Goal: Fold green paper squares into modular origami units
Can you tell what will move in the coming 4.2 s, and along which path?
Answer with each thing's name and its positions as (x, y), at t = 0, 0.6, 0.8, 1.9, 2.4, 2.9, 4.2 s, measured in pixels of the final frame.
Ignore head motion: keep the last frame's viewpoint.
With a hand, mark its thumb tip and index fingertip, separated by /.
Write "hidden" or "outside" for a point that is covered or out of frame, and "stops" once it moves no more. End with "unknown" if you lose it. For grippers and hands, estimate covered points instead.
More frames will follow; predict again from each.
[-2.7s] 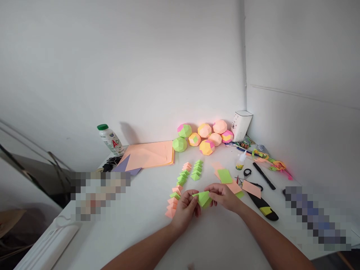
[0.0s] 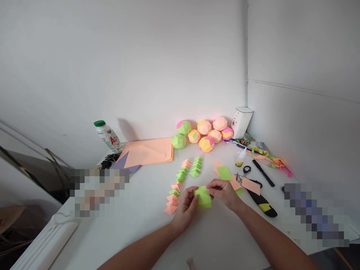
left hand: (197, 196)/(198, 190) (199, 200)/(200, 187) (200, 199)/(200, 187) (202, 199)/(207, 196) (202, 199)/(209, 200) (203, 199)/(209, 203) (201, 195)/(200, 203)
right hand: (207, 190)/(207, 190) (204, 195)/(201, 191) stops

